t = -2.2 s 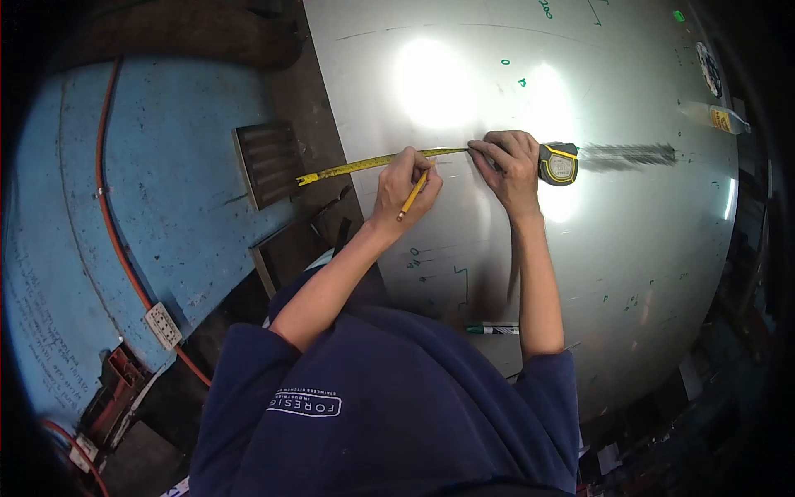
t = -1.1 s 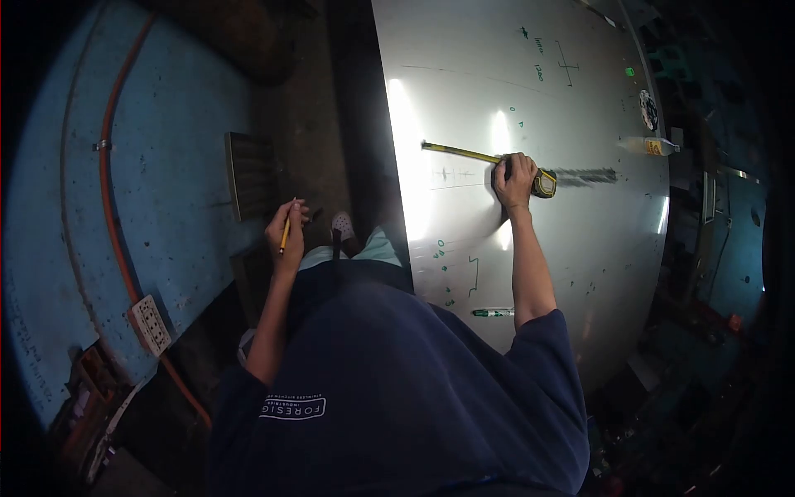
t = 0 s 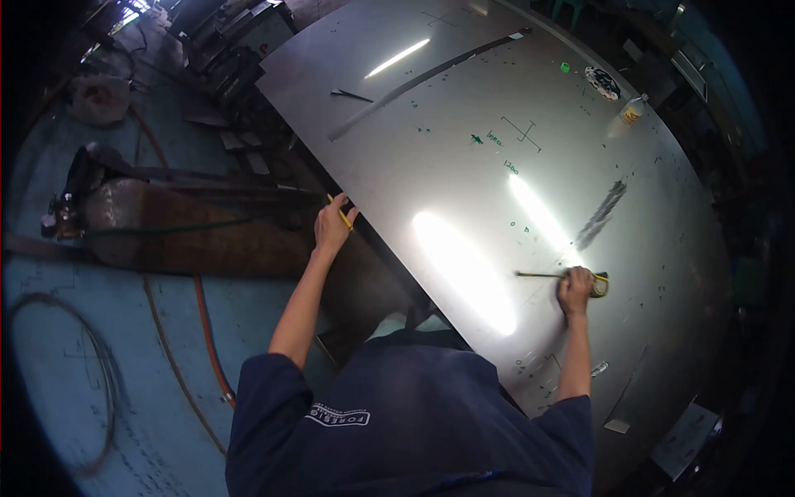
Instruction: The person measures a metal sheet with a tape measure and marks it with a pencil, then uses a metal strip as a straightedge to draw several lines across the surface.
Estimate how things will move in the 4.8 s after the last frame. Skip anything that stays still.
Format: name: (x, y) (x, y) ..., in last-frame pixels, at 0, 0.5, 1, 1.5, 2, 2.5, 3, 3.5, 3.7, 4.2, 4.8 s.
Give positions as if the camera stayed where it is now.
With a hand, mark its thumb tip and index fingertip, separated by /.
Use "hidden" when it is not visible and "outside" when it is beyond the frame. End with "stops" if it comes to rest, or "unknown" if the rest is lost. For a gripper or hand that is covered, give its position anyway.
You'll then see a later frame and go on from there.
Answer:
yellow pencil: (340, 212) (339, 127) (347, 124) (370, 177) (383, 208) (452, 204) (539, 202) (562, 213) stops
long metal strip: (420, 80) (415, 61) (425, 62) (411, 122) (443, 196) (446, 232) (514, 243) (548, 243) (553, 242) stops
left hand: (356, 209)/(345, 195) (353, 134)/(345, 115) (348, 128)/(351, 116) (381, 190)/(388, 185) (394, 223)/(404, 224) (457, 218)/(479, 217) (537, 216)/(553, 212) (562, 226)/(577, 225) (564, 223)/(576, 222) stops
right hand: (566, 280)/(568, 272) (562, 320)/(572, 306) (441, 288)/(449, 278) (387, 235)/(394, 235) (377, 303)/(377, 305) (315, 345)/(314, 346) (404, 345)/(404, 350) (449, 331)/(450, 335) (456, 332)/(455, 335) stops

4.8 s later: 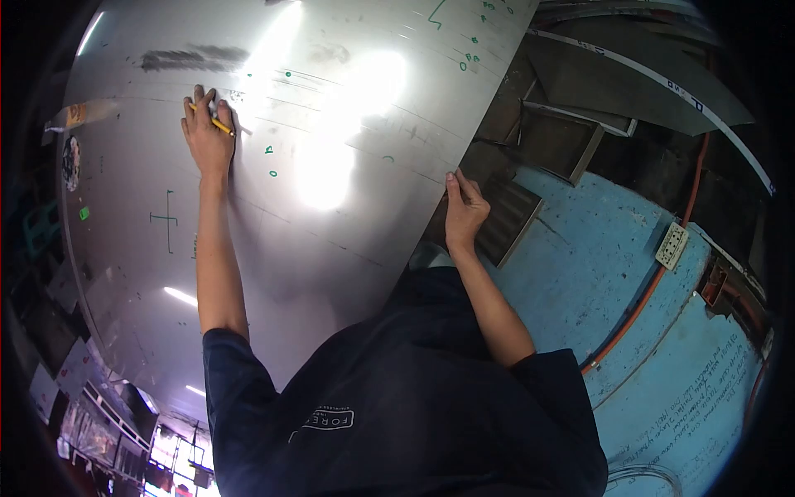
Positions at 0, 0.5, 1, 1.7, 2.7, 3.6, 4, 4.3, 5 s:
yellow pencil: (214, 121) (216, 121) (217, 120) (218, 120) (239, 139) (269, 140) stops
right hand: (448, 176)/(454, 168) (446, 177)/(455, 171) (449, 174)/(456, 168) (449, 172)/(443, 170) (446, 180)/(440, 178) (447, 174)/(451, 169) (444, 179)/(450, 166) (445, 175)/(447, 166) (447, 195)/(447, 177)

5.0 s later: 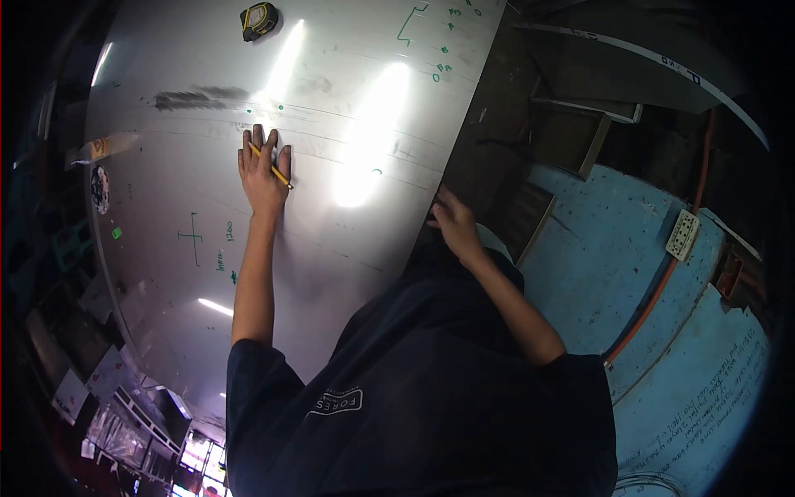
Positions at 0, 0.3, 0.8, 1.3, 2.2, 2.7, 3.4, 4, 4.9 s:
yellow pencil: (272, 168) (268, 169) (260, 172) (415, 195) (418, 198) (420, 189) (385, 187) (381, 187) (377, 177)
right hand: (437, 202)/(439, 184) (431, 194)/(434, 187) (437, 180)/(433, 180) stops

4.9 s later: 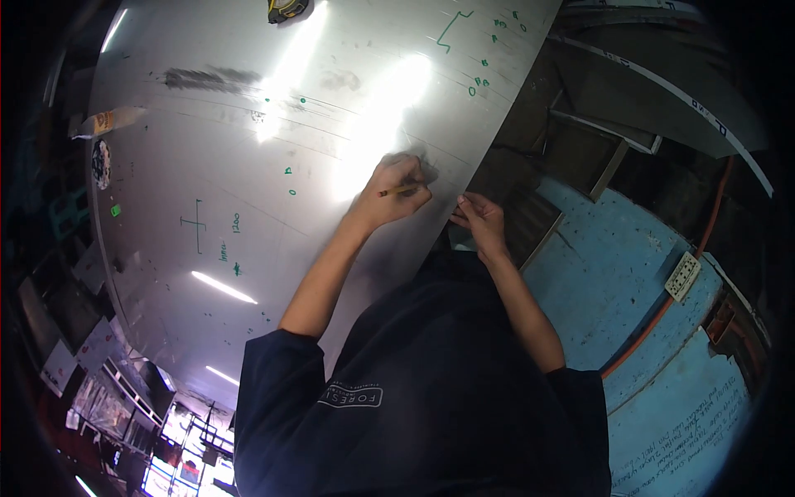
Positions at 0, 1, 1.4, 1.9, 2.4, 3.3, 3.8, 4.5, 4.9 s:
yellow pencil: (400, 189) (387, 192) (384, 184) (377, 188) (378, 191) (366, 182) stops
left hand: (419, 186)/(415, 182) (409, 178)/(404, 173) (408, 178)/(401, 173) (397, 173)/(389, 169) (397, 176)/(390, 170) (387, 169)/(381, 166) stops

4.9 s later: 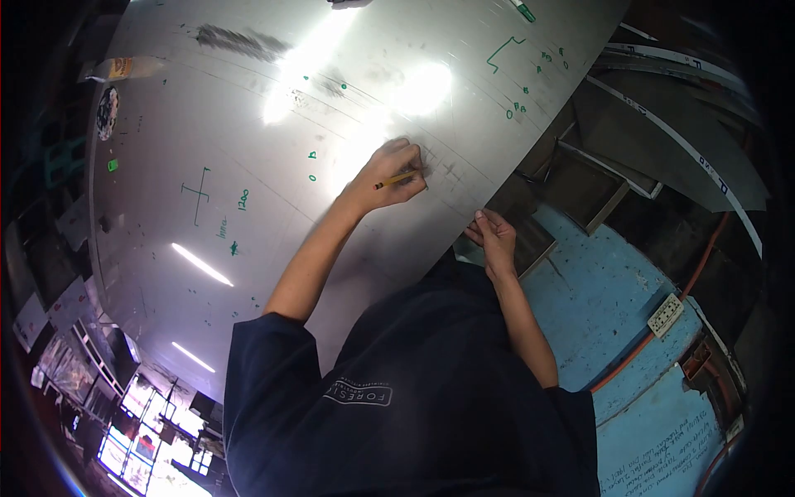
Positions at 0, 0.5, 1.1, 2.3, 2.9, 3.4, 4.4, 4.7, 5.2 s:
yellow pencil: (396, 179) (399, 182) (389, 178) (303, 238) (336, 161) (317, 208) (297, 233) (297, 233) (303, 211)
long metal strip: (303, 106) (303, 107) (303, 107) (309, 101) (302, 114) (296, 164) (273, 193) (270, 194) (280, 173)
left hand: (418, 174)/(413, 168) (416, 176)/(412, 171) (412, 171)/(408, 165) (309, 210)/(324, 196) (351, 154)/(348, 130) (337, 198)/(330, 177) (313, 219)/(307, 203) (312, 221)/(307, 205) (319, 220)/(313, 200)
right hand: (478, 212)/(471, 210) (478, 211)/(472, 210) (478, 212)/(472, 210) (477, 207)/(473, 203) (477, 206)/(475, 203) (444, 252)/(440, 245) (427, 281)/(429, 267) (427, 272)/(430, 262) (425, 269)/(431, 258)

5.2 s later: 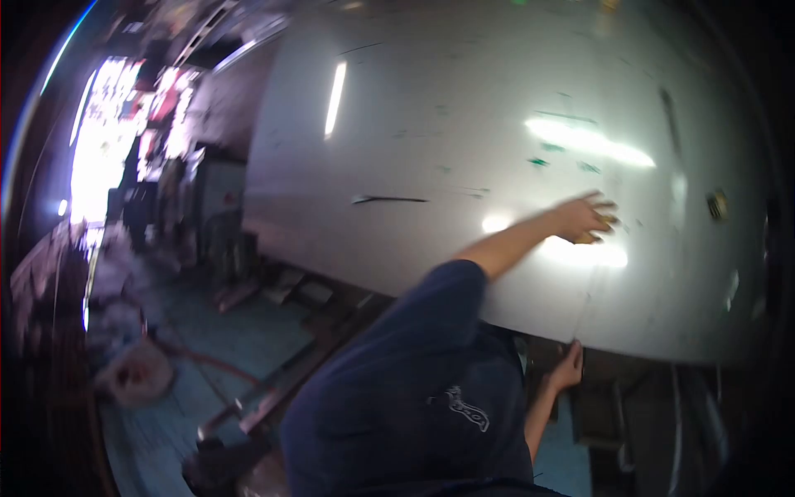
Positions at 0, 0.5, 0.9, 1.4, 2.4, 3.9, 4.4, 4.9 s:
long metal strip: (617, 199) (611, 182) (610, 187) (611, 191) (612, 191) (621, 201) (619, 197) (615, 195)

